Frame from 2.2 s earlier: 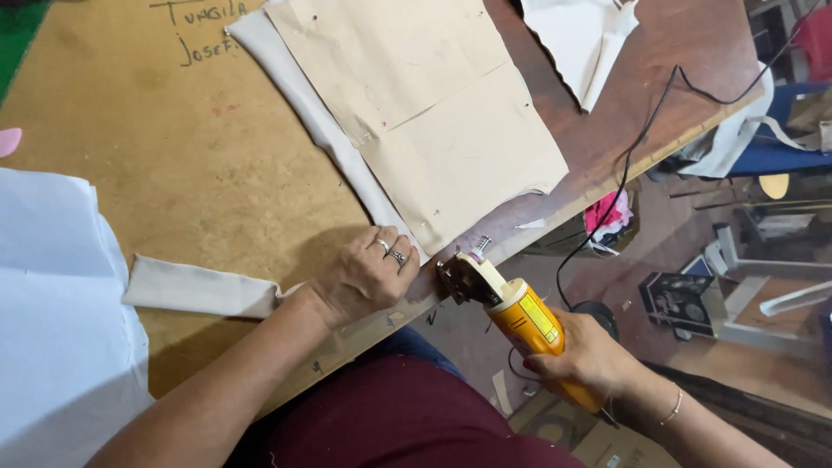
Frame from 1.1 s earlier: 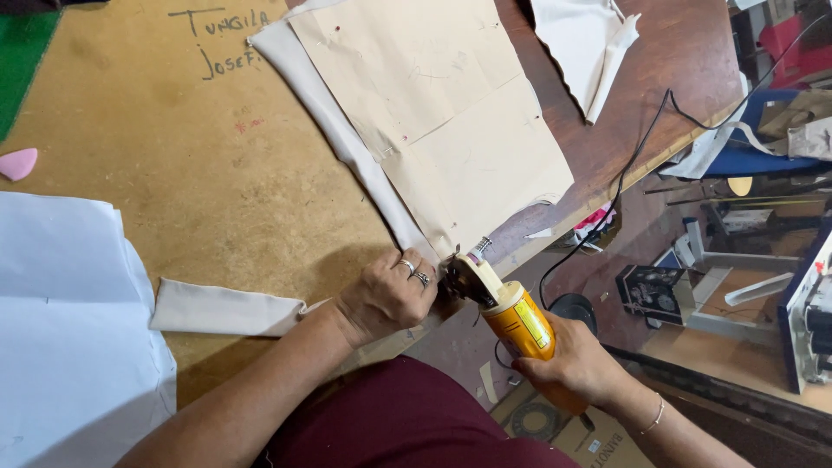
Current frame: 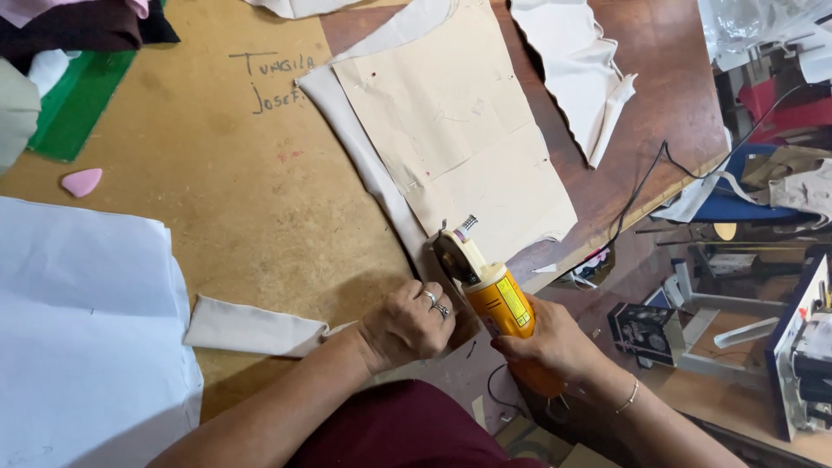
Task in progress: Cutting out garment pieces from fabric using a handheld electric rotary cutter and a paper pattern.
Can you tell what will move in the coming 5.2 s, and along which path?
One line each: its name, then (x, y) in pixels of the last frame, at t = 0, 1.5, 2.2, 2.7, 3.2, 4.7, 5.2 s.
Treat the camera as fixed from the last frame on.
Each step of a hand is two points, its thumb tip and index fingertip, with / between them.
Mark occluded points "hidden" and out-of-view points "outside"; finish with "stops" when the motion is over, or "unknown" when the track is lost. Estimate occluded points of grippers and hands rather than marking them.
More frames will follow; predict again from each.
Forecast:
yellow electric rotary cutter: (499, 303) (434, 170) (417, 100) (580, 279) (635, 389) hidden hidden
beige paper pattern pinned to fabric: (458, 146) (458, 146) (458, 146) (458, 146) (458, 146) (429, 149) (412, 171)
long cream fabric strip: (410, 241) (411, 242) (420, 265) (307, 265) (467, 210) hidden hidden
left hand: (430, 302)/(431, 324) (455, 307)/(445, 317) (456, 323)/(462, 320) (324, 338)/(280, 308) (494, 189)/(481, 185) (305, 35)/(286, 32) (300, 152)/(273, 148)
right hand: (492, 345)/(497, 320) (426, 211)/(435, 197) (424, 135)/(416, 132) (595, 311)/(545, 283) (647, 421)/(598, 384) unknown

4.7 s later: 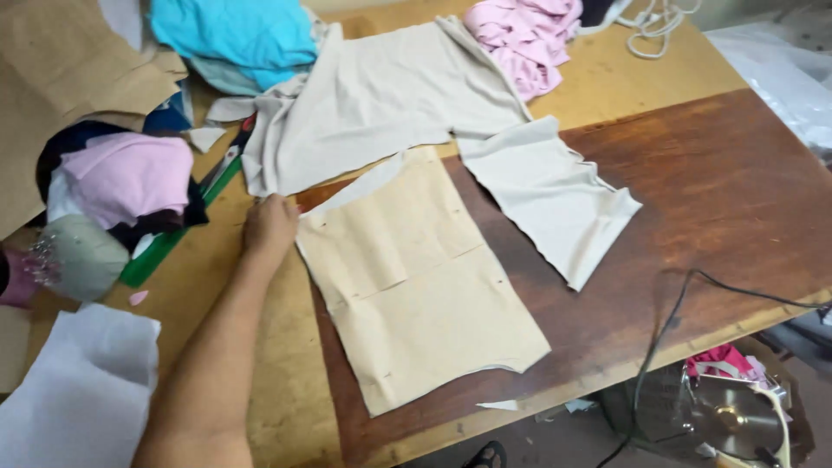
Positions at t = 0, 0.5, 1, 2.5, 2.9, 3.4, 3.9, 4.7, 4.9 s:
yellow electric rotary cutter: hidden hidden (659, 416) outside outside outside outside outside outside
beige paper pattern pinned to fabric: (410, 279) (384, 298) (404, 338) (412, 298) stops
left hand: (293, 210)/(286, 210) (264, 285)/(254, 283) (419, 421)/(381, 360) (326, 452)/(321, 437) (300, 417)/(311, 434) (317, 421)/(325, 434) (314, 421)/(320, 410) (286, 406)/(294, 411) (297, 408)/(304, 416)

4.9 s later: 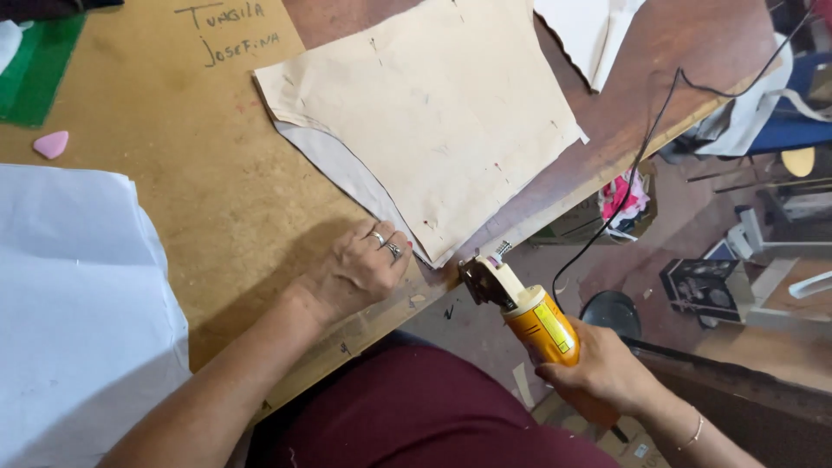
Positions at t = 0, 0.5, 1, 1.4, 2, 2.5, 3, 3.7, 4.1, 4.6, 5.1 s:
yellow electric rotary cutter: (539, 328) (512, 332) (506, 323) (501, 320) (493, 310) (485, 297) (475, 284) (460, 259) (453, 242) (443, 219) (431, 193)
curved cream fabric offcut: (351, 175) (344, 170) (346, 166) (343, 164) (337, 162) (333, 162) (339, 159) (345, 164) stops
left hand: (389, 232)/(401, 237) (387, 232)/(389, 251) (380, 216)/(389, 221) (372, 212)/(378, 217) (370, 212)/(373, 216) (369, 208)/(369, 214) (381, 213)/(367, 185) (368, 205)/(356, 177) (364, 214)/(350, 188) (332, 212)/(355, 192) (331, 217)/(357, 198)
right hand: (540, 365)/(547, 346) (504, 371)/(514, 349) (500, 366)/(509, 342) (493, 362)/(504, 338) (484, 352)/(496, 332) (476, 340)/(489, 319) (466, 326)/(479, 306) (451, 300)/(465, 283) (442, 283)/(458, 269) (436, 261)/(449, 243) (424, 237)/(442, 219)

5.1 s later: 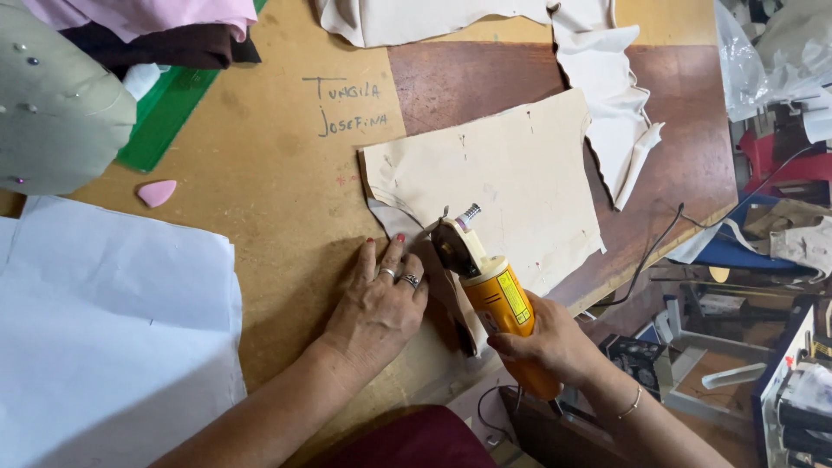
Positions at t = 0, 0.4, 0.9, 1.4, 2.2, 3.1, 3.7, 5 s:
yellow electric rotary cutter: (497, 296) (493, 275) (492, 270) (491, 263) (487, 237) (472, 211) (581, 230) (702, 448)
curved cream fabric offcut: (420, 247) (421, 246) (418, 251) (421, 251) (415, 244) (405, 241) (423, 291) (685, 318)
left hand: (393, 296)/(420, 281) (396, 301)/(417, 283) (401, 236)/(379, 153) (409, 244)/(372, 156) (411, 250)/(364, 151) (431, 232)/(324, 163) (401, 268)/(421, 226) (690, 309)/(690, 305)
right hand: (491, 341)/(498, 320) (491, 323)/(496, 294) (492, 316)/(496, 297) (491, 308)/(494, 287) (494, 285)/(498, 256) (486, 260)/(489, 228) (615, 277)/(549, 248) outside/(671, 439)

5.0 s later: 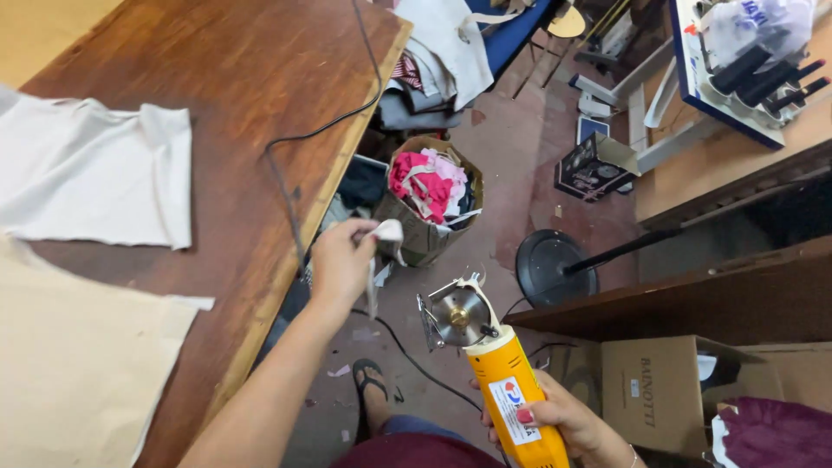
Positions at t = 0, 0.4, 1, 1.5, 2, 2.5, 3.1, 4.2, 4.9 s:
yellow electric rotary cutter: (502, 374) (521, 282) (337, 308) (262, 311) (218, 267) (188, 336) (162, 364) (135, 377) (124, 385)
beige paper pattern pinned to fabric: (65, 364) (65, 364) outside outside outside stops
left hand: (370, 237)/(376, 227) (352, 266)/(309, 232) outside outside outside outside outside outside outside
right hand: (519, 405)/(480, 386) (543, 312)/(502, 304) (366, 337)/(356, 337) (301, 334)/(299, 313) (263, 263)/(248, 256) (229, 335)/(213, 327) (207, 364)/(193, 354) (185, 381)/(168, 366) (172, 388)/(155, 369)

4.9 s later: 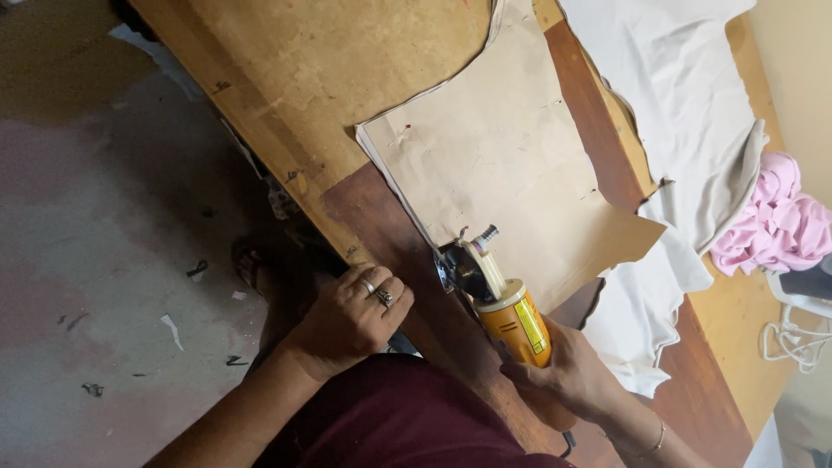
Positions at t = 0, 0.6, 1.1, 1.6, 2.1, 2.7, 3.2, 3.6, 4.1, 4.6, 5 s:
yellow electric rotary cutter: (512, 321) (508, 312) (505, 305) (505, 306) (500, 297) (495, 287) (490, 277) (485, 265) (477, 251) (467, 234) (458, 214)
thin cream fabric trimming: hidden hidden hidden (428, 264) (425, 264) (423, 259) (420, 257) (418, 252) (415, 244) (411, 237) (406, 230)
left hand: (401, 279)/(392, 304) (401, 278)/(393, 303) (413, 274)/(399, 296) (412, 245)/(410, 275) (418, 250)/(405, 278) (419, 251)/(405, 277) (418, 255)/(402, 277) (416, 256)/(404, 272) (410, 255)/(403, 270) (405, 257)/(407, 264) (401, 255)/(406, 256)
right hand: (501, 366)/(504, 335) (496, 357)/(499, 324) (493, 350)/(498, 321) (493, 352)/(497, 324) (490, 343)/(493, 312) (483, 334)/(490, 307) (477, 323)/(486, 299) (469, 311)/(476, 287) (462, 296)/(472, 276) (455, 280)/(463, 260) (441, 256)/(454, 243)

